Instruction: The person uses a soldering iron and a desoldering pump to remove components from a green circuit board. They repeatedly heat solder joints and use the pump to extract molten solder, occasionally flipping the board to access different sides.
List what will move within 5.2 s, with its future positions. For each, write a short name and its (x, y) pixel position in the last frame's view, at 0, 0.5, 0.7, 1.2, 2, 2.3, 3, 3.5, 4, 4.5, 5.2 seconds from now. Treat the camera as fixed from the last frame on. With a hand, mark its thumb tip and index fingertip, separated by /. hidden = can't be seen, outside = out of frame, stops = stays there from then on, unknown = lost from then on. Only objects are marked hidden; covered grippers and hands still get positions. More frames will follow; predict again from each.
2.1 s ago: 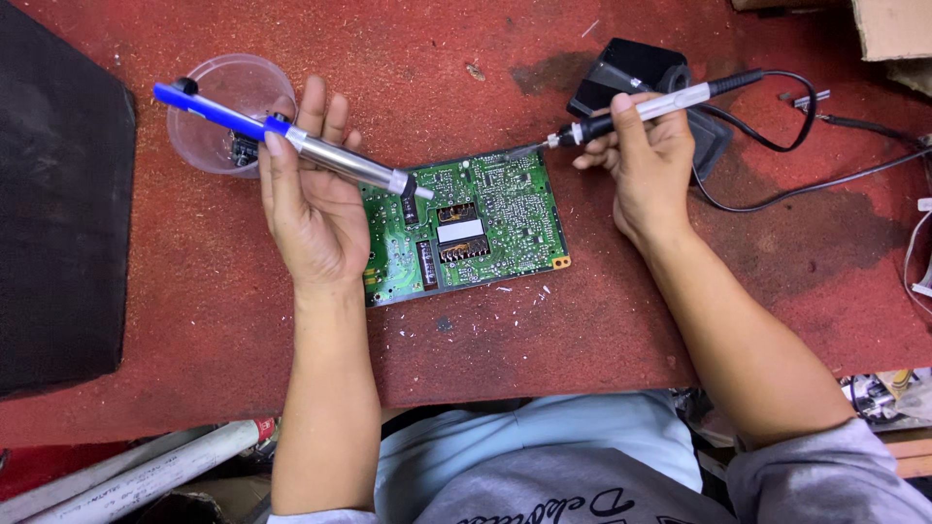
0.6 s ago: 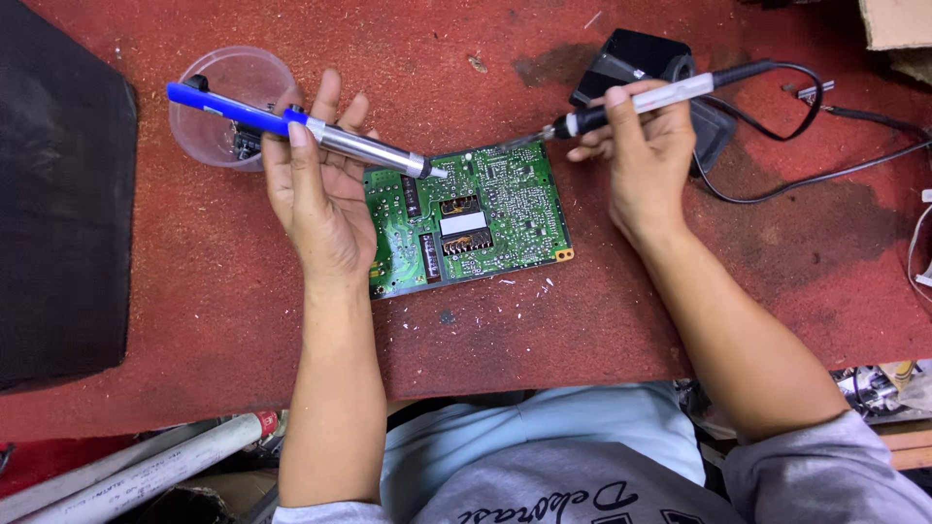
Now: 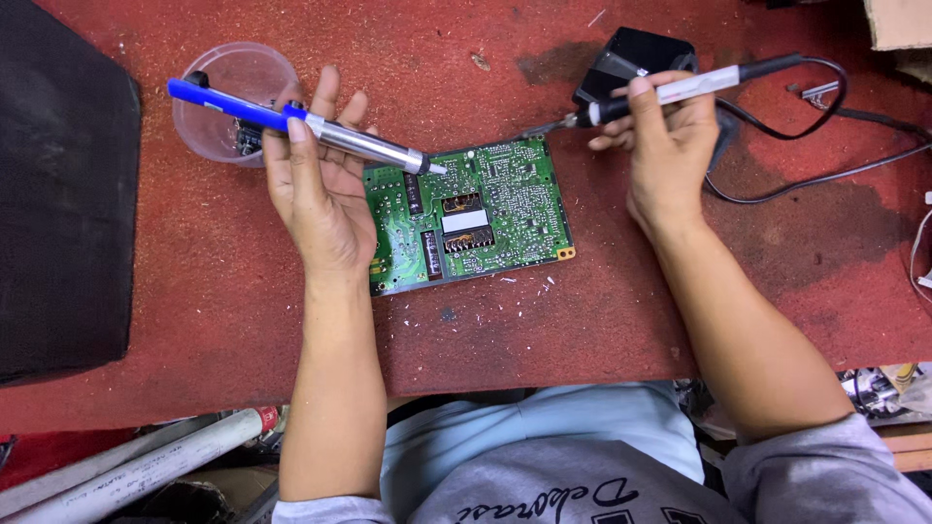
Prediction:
blue and silver desoldering pump: (310, 127) (313, 127) (311, 126) (311, 128) (340, 132) (346, 132) (303, 174) (219, 216) (174, 213) (339, 131) (345, 131)
white and black soldering iron: (658, 96) (653, 99) (650, 98) (665, 96) (666, 101) (656, 109) (635, 114) (659, 106) (667, 102) (640, 112) (639, 116)
left hand: (294, 127)/(296, 100) (300, 127)/(301, 104) (298, 128)/(297, 97) (297, 127)/(298, 104) (343, 129)/(323, 98) (354, 131)/(329, 102) (183, 198)/(305, 155) (120, 209)/(156, 112) (84, 189)/(73, 106) (264, 102)/(307, 70) (292, 100)/(311, 59)
right hand: (637, 81)/(654, 82) (633, 85)/(645, 87) (629, 88)/(646, 85) (644, 80)/(658, 83) (644, 87)/(659, 90) (633, 97)/(648, 95) (611, 102)/(621, 105) (634, 93)/(644, 94) (645, 87)/(654, 89) (617, 100)/(624, 107) (618, 103)/(625, 106)

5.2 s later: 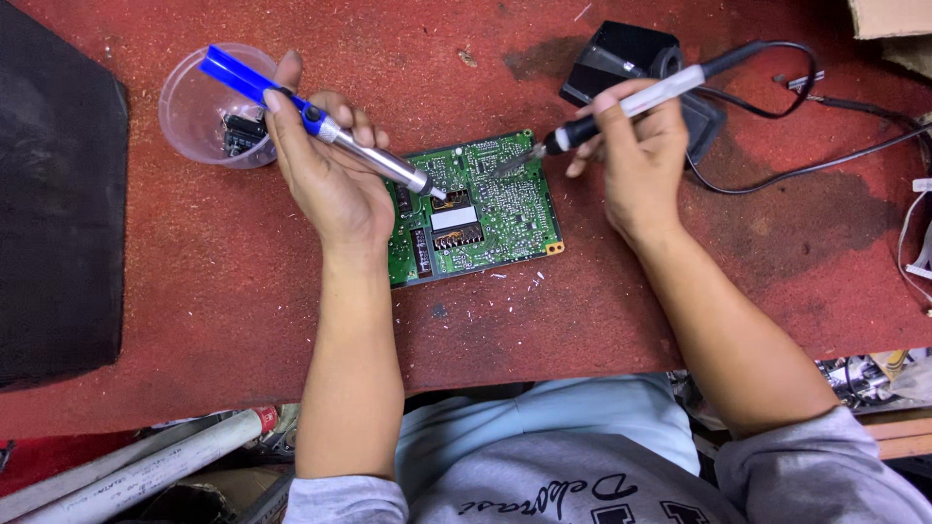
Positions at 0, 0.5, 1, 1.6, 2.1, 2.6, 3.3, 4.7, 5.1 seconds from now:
blue and silver desoldering pump: (329, 130) (331, 131) (344, 128) (356, 130) (359, 131) (361, 131) (366, 131) stops
white and black soldering iron: (623, 109) (627, 110) (658, 104) (631, 119) (650, 113) (645, 115) (694, 103) (705, 106) (654, 143)
left hand: (274, 100)/(292, 59) (282, 109)/(315, 73) (298, 105)/(330, 74) (313, 106)/(343, 76) (317, 108)/(348, 76) (319, 107)/(351, 77) (324, 108)/(355, 76) stops
right hand: (601, 97)/(609, 100) (601, 99)/(613, 97) (632, 93)/(643, 88) (603, 108)/(616, 105) (625, 101)/(640, 92) (616, 106)/(632, 100) (669, 92)/(682, 82) (681, 97)/(693, 82) (626, 134)/(635, 126)

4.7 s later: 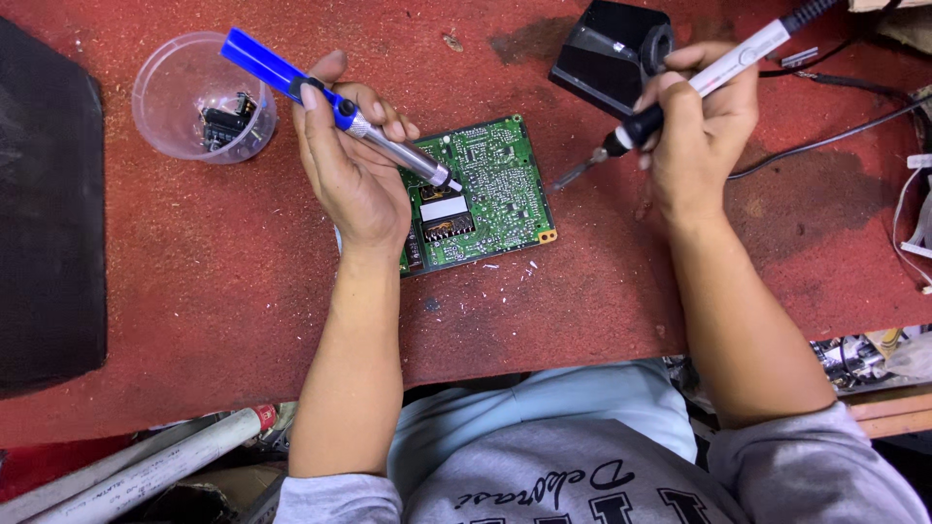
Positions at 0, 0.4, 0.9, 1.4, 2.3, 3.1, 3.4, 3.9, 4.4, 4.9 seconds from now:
white and black soldering iron: (698, 86) (646, 126) (679, 123) (664, 127) (659, 123) (666, 117) (652, 125) (621, 132) (630, 123) (642, 111)
right hand: (673, 77)/(685, 60) (617, 117)/(626, 109) (649, 112)/(661, 97) (638, 116)/(646, 102) (635, 114)/(639, 104) (643, 105)/(648, 97) (623, 116)/(631, 106) (597, 123)/(605, 116) (606, 112)/(615, 107) (620, 98)/(631, 98)

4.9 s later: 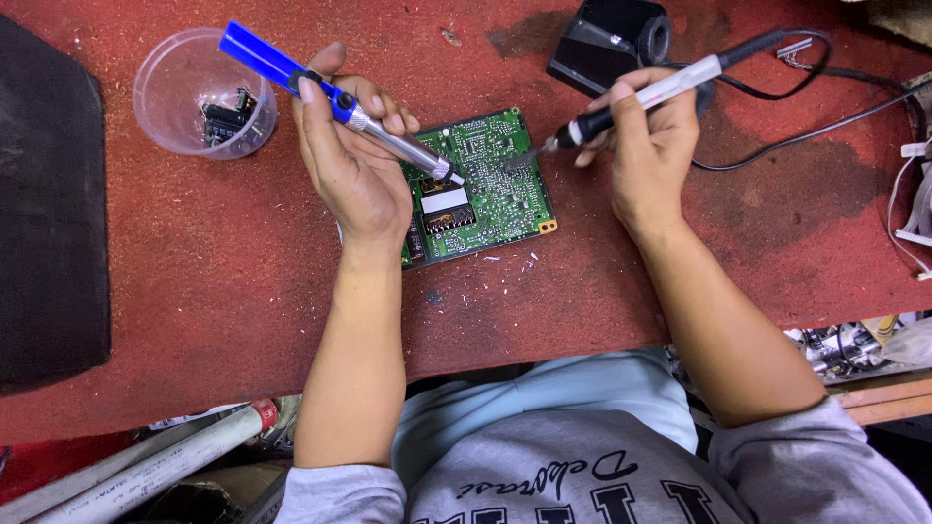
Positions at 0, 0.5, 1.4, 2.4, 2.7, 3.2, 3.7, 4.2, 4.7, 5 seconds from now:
blue and silver desoldering pump: (351, 114) (342, 112) (312, 113) (294, 112) (296, 113) (297, 111) (297, 111) (296, 112) (264, 118) (259, 119)
white and black soldering iron: (639, 100) (676, 87) (642, 101) (559, 86) (618, 69) (612, 76) (602, 74) (599, 76) (560, 100) (565, 92)
left hand: (307, 90)/(337, 56) (294, 91)/(329, 53) (257, 93)/(290, 52) (242, 97)/(269, 59) (244, 95)/(270, 56) (247, 96)/(274, 59) (249, 96)/(275, 57) (247, 96)/(275, 59) (208, 106)/(229, 63) (204, 110)/(225, 67)
right hand: (618, 88)/(628, 88) (666, 69)/(676, 70) (621, 86)/(633, 88) (532, 78)/(542, 80) (589, 58)/(601, 60) (586, 65)/(598, 65) (577, 63)/(590, 63) (573, 67)/(591, 64) (533, 93)/(547, 86) (537, 86)/(552, 78)

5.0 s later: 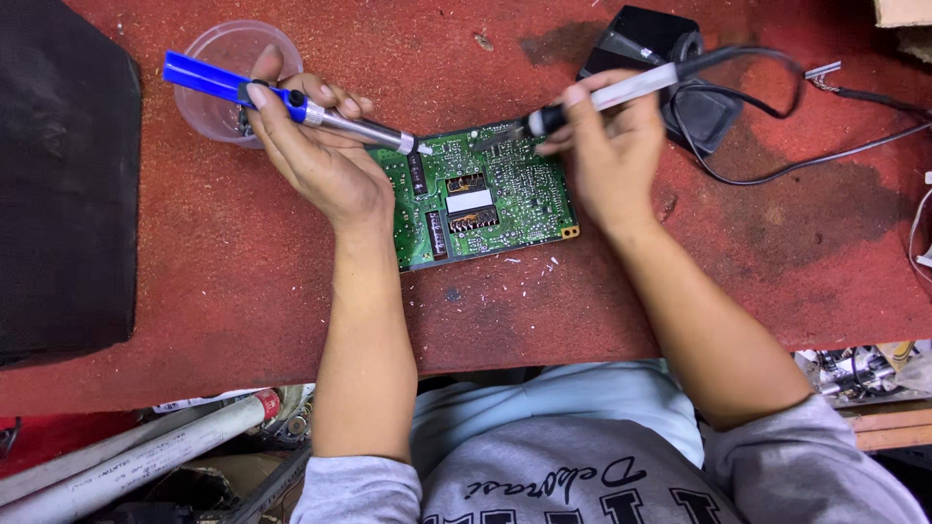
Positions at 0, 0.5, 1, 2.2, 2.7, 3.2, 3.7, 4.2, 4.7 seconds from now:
blue and silver desoldering pump: (303, 111) (299, 111) (310, 108) (309, 101) (311, 97) (317, 96) (316, 112) (321, 117) (323, 120)
white and black soldering iron: (599, 100) (609, 96) (601, 100) (587, 96) (584, 95) stops
left hand: (254, 99)/(275, 59) (249, 97)/(268, 59) (264, 95)/(282, 58) (265, 87)/(284, 49) (267, 81)/(286, 42) (274, 84)/(293, 42) (220, 111)/(317, 82) (231, 113)/(325, 90) (235, 112)/(322, 88)
right hand: (571, 93)/(587, 87) (584, 87)/(599, 83) (576, 91)/(591, 86) (562, 89)/(573, 85) (561, 90)/(571, 84) (561, 88)/(571, 86) (560, 88)/(570, 87) stops

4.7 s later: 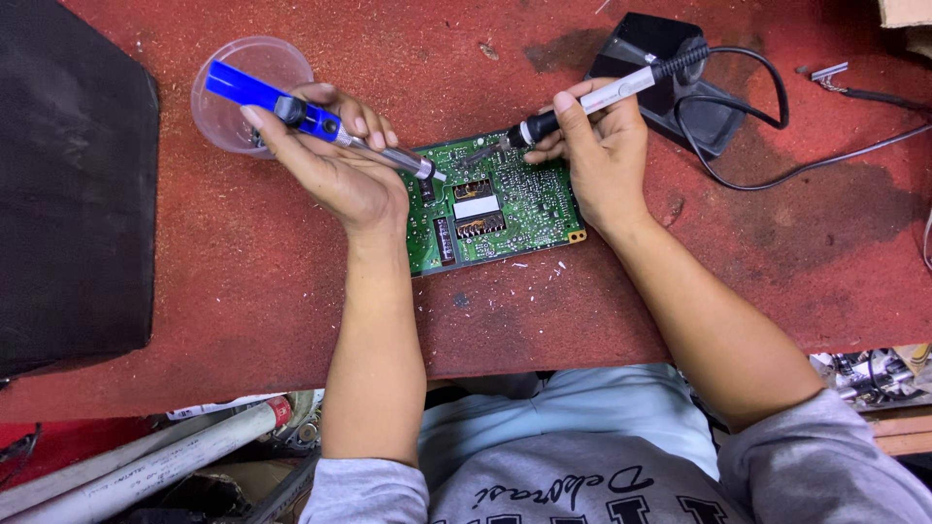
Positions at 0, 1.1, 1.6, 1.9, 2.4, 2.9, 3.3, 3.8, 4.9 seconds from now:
blue and silver desoldering pump: (333, 130) (331, 128) (341, 123) (344, 121) (345, 117) (360, 109) (382, 106) (364, 98) (307, 148)
white and black soldering iron: (584, 105) (584, 106) (584, 105) (584, 104) (587, 103) (584, 106) (620, 91) (598, 103) (585, 109)
left hand: (250, 124)/(333, 99) (257, 122)/(330, 90) (276, 109)/(339, 89) (284, 107)/(344, 86) (337, 92)/(338, 70) (371, 89)/(354, 63) (397, 92)/(380, 57) (374, 79)/(335, 40) (204, 172)/(320, 154)
right hand: (562, 99)/(571, 97) (561, 99)/(572, 98) (561, 100)/(570, 98) (561, 99)/(573, 97) (564, 97)/(577, 94) (558, 101)/(570, 97) (594, 82)/(609, 80) (573, 99)/(588, 93) (561, 103)/(571, 99)

